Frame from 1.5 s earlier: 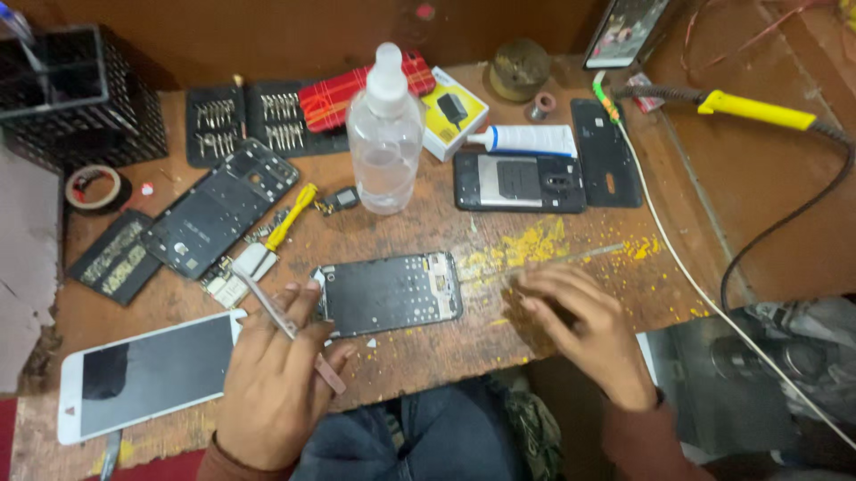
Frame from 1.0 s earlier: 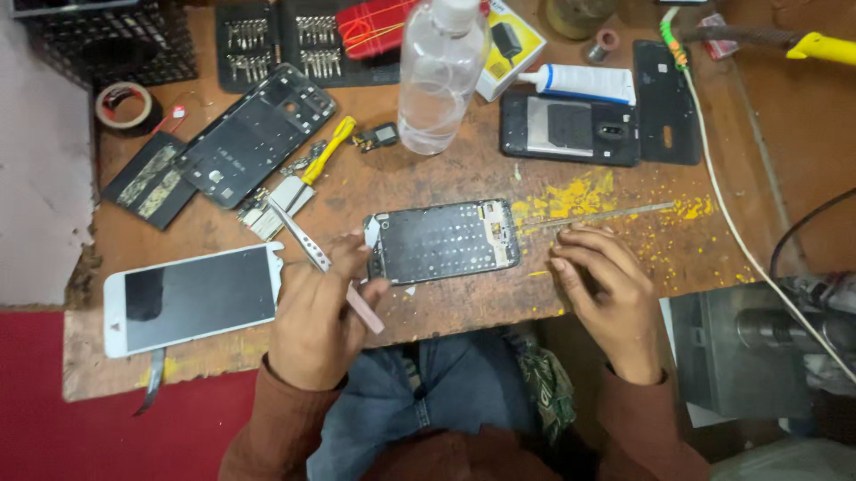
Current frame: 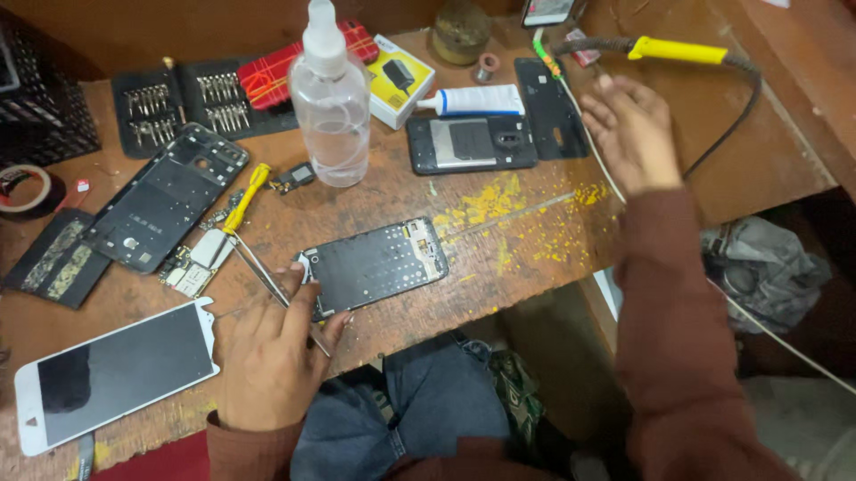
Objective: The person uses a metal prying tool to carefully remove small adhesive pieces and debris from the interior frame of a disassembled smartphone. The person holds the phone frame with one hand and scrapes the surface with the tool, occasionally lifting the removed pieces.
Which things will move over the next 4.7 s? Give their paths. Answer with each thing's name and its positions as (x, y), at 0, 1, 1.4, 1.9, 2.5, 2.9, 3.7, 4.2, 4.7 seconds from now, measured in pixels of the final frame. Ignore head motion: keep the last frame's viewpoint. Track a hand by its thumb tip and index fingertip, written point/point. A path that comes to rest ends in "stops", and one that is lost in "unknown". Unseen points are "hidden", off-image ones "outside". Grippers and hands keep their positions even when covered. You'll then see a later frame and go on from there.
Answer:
metal tweezers: (281, 294) (282, 293) (282, 294) (281, 300) (274, 304) (266, 305) (113, 454) (328, 385) (318, 331)
perforated phone inner frame: (373, 266) (373, 266) (373, 266) (373, 266) (373, 266) (373, 266) (365, 250) (394, 236) (404, 245)
left hand: (343, 315)/(315, 283) (340, 313)/(310, 285) (337, 313)/(310, 286) (335, 320)/(309, 290) (330, 322)/(305, 292) (326, 324)/(298, 295) (118, 440)/(85, 423) (380, 401)/(339, 350) (371, 369)/(324, 307)
right hand: (607, 77)/(609, 71) (601, 31)/(610, 34) (547, 49)/(556, 14) (544, 3)/outside (422, 129)/(430, 132) (373, 226)/(368, 215) (384, 261)/(348, 213) (417, 267)/(361, 200) (399, 247)/(369, 208)

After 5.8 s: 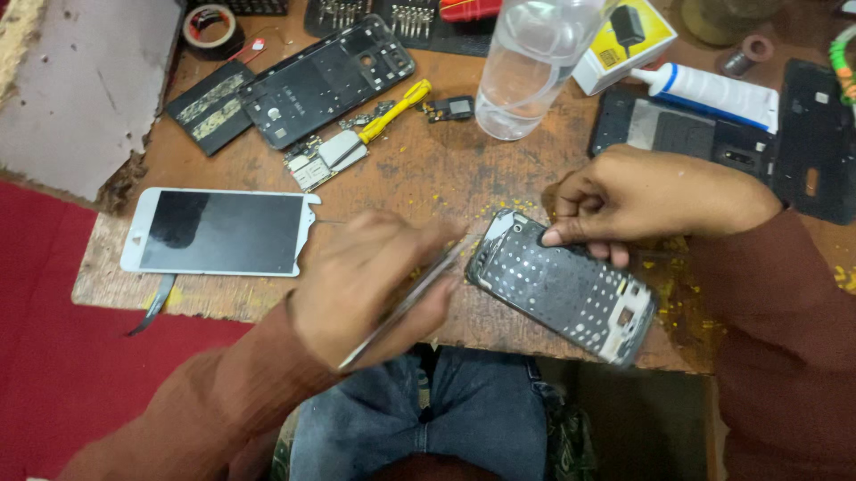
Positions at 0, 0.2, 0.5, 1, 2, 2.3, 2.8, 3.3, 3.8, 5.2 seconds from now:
metal tweezers: (405, 305) (459, 308) (480, 304) (458, 344) (467, 347) (476, 353) (476, 345) (462, 339) (429, 313) (330, 348)
perforated phone inner frame: (560, 287) (564, 308) (563, 317) (549, 330) (545, 328) (544, 328) (547, 328) (548, 325) (548, 322) (543, 320)
left hand: (439, 287)/(447, 235) (499, 284)/(490, 261) (507, 289)/(503, 264) (475, 315)/(475, 294) (485, 318)/(481, 294) (479, 328)/(487, 296) (484, 309)/(488, 288) (478, 303)/(479, 288) (469, 283)/(458, 275) (353, 308)/(347, 290)
right hand: (542, 247)/(583, 246) (565, 261)/(598, 271) (551, 274)/(597, 279) (531, 294)/(567, 278) (528, 295)/(551, 273) (524, 296)/(551, 266) (522, 292)/(546, 268) (525, 287)/(547, 267) (524, 284)/(547, 267) (528, 279)/(547, 264)

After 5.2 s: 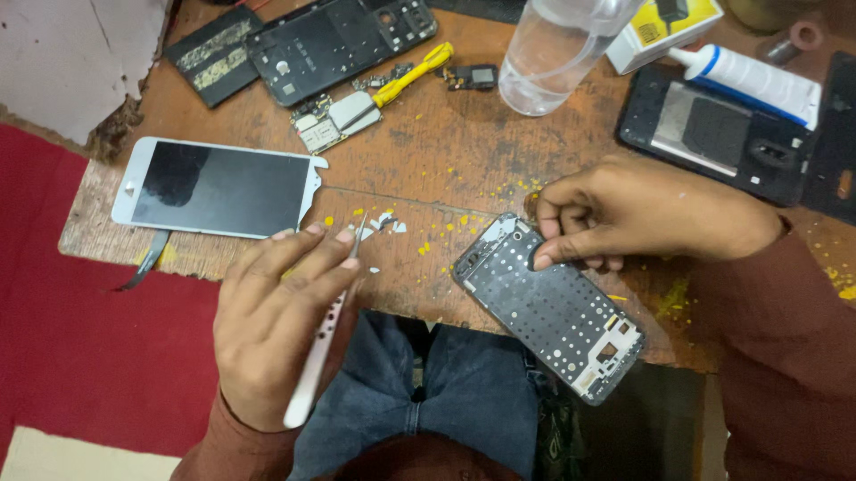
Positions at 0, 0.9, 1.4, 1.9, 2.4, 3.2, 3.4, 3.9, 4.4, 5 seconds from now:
metal tweezers: (330, 321) (281, 330) (342, 337) (346, 317) (448, 332) (450, 332) (452, 333) (462, 331) (444, 321) (473, 334)
left hand: (356, 283)/(351, 263) (332, 291)/(314, 272) (378, 301)/(371, 280) (377, 289)/(368, 270) (477, 299)/(473, 277) (465, 301)/(473, 274) (465, 300)/(473, 272) (468, 300)/(483, 267) (466, 294)/(474, 266) (474, 296)/(487, 267)
right hand: (536, 266)/(557, 252) (541, 265)/(561, 251) (538, 262)/(559, 251) (534, 265)/(556, 253) (530, 263)/(553, 252) (530, 265)/(530, 230) (530, 266)/(528, 228) (529, 263)/(531, 226) (528, 263)/(492, 201) (530, 260)/(492, 199)

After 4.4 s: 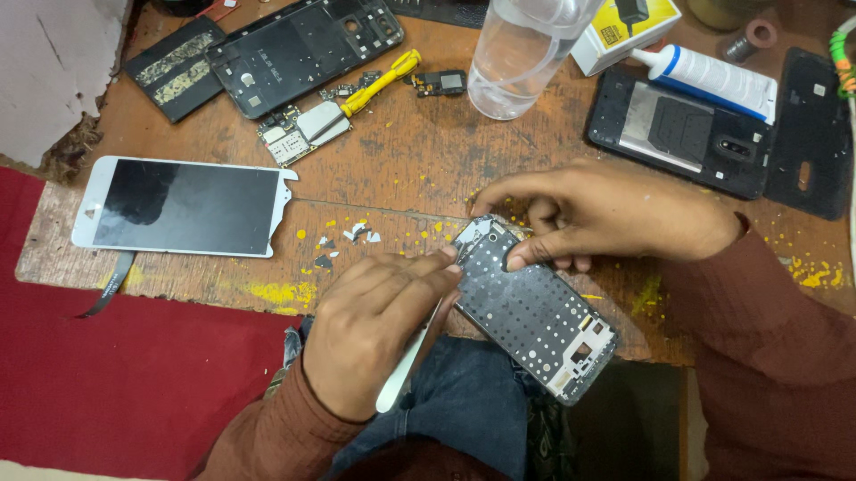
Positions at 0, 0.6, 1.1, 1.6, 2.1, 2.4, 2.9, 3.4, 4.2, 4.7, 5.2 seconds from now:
metal tweezers: (423, 329) (453, 340) (434, 340) (446, 317) (445, 321) (450, 322) (456, 321) (446, 319) (460, 320) (455, 315) (454, 316)
left hand: (444, 300)/(450, 271) (453, 301)/(464, 272) (461, 305)/(454, 272) (453, 306)/(471, 275) (471, 295)/(468, 274) (473, 295)/(472, 273) (456, 300)/(479, 265) (475, 294)/(472, 263) (468, 291)/(485, 257) (477, 285)/(480, 253) (475, 285)/(477, 255)

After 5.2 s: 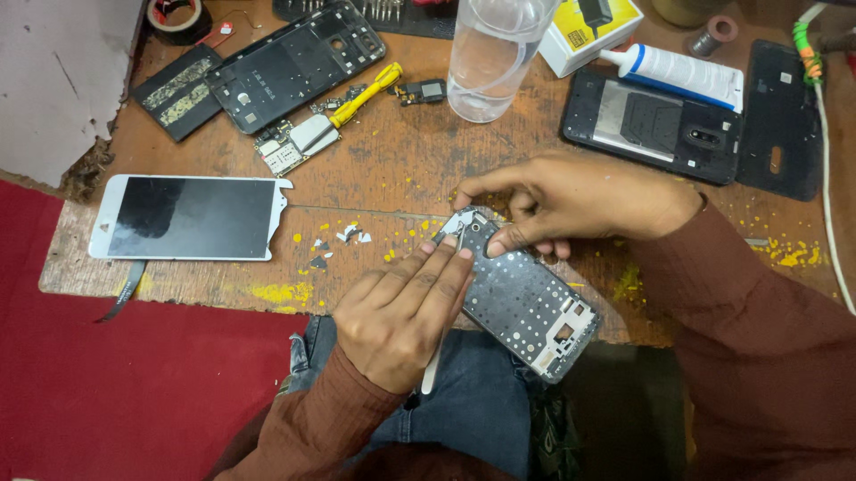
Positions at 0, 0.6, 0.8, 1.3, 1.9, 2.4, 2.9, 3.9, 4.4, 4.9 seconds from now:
metal tweezers: (444, 307) (442, 309) (443, 309) (443, 309) (439, 308) (432, 306) (424, 303) (436, 310) (446, 308) (420, 307)
left hand: (463, 277)/(462, 249) (463, 278)/(459, 251) (464, 275)/(460, 249) (463, 271)/(457, 249) (460, 268)/(457, 245) (451, 270)/(451, 246) (446, 265)/(447, 244) (454, 270)/(454, 244) (457, 275)/(458, 244) (437, 266)/(437, 240)

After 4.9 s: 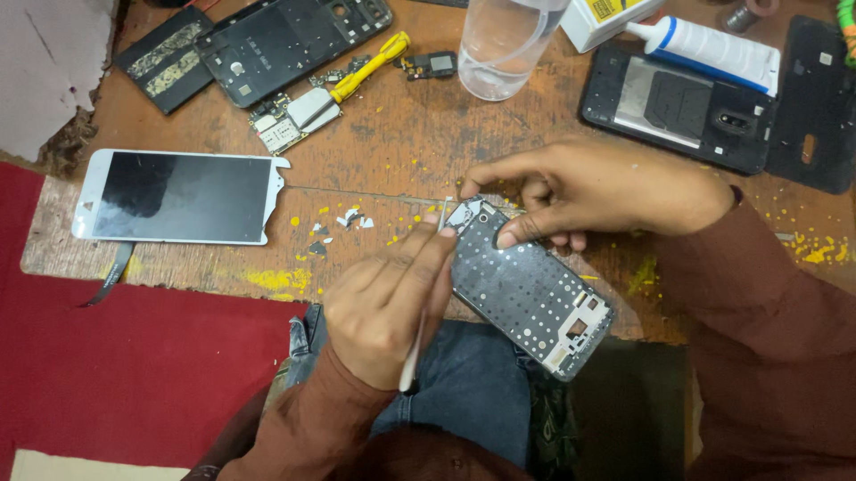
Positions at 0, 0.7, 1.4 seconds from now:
metal tweezers: (424, 297) (340, 305) (319, 313)
left hand: (443, 254)/(443, 227) (342, 266)/(351, 235) (354, 269)/(348, 241)
right hand: (497, 242)/(461, 185) (503, 246)/(471, 184) (472, 233)/(454, 171)

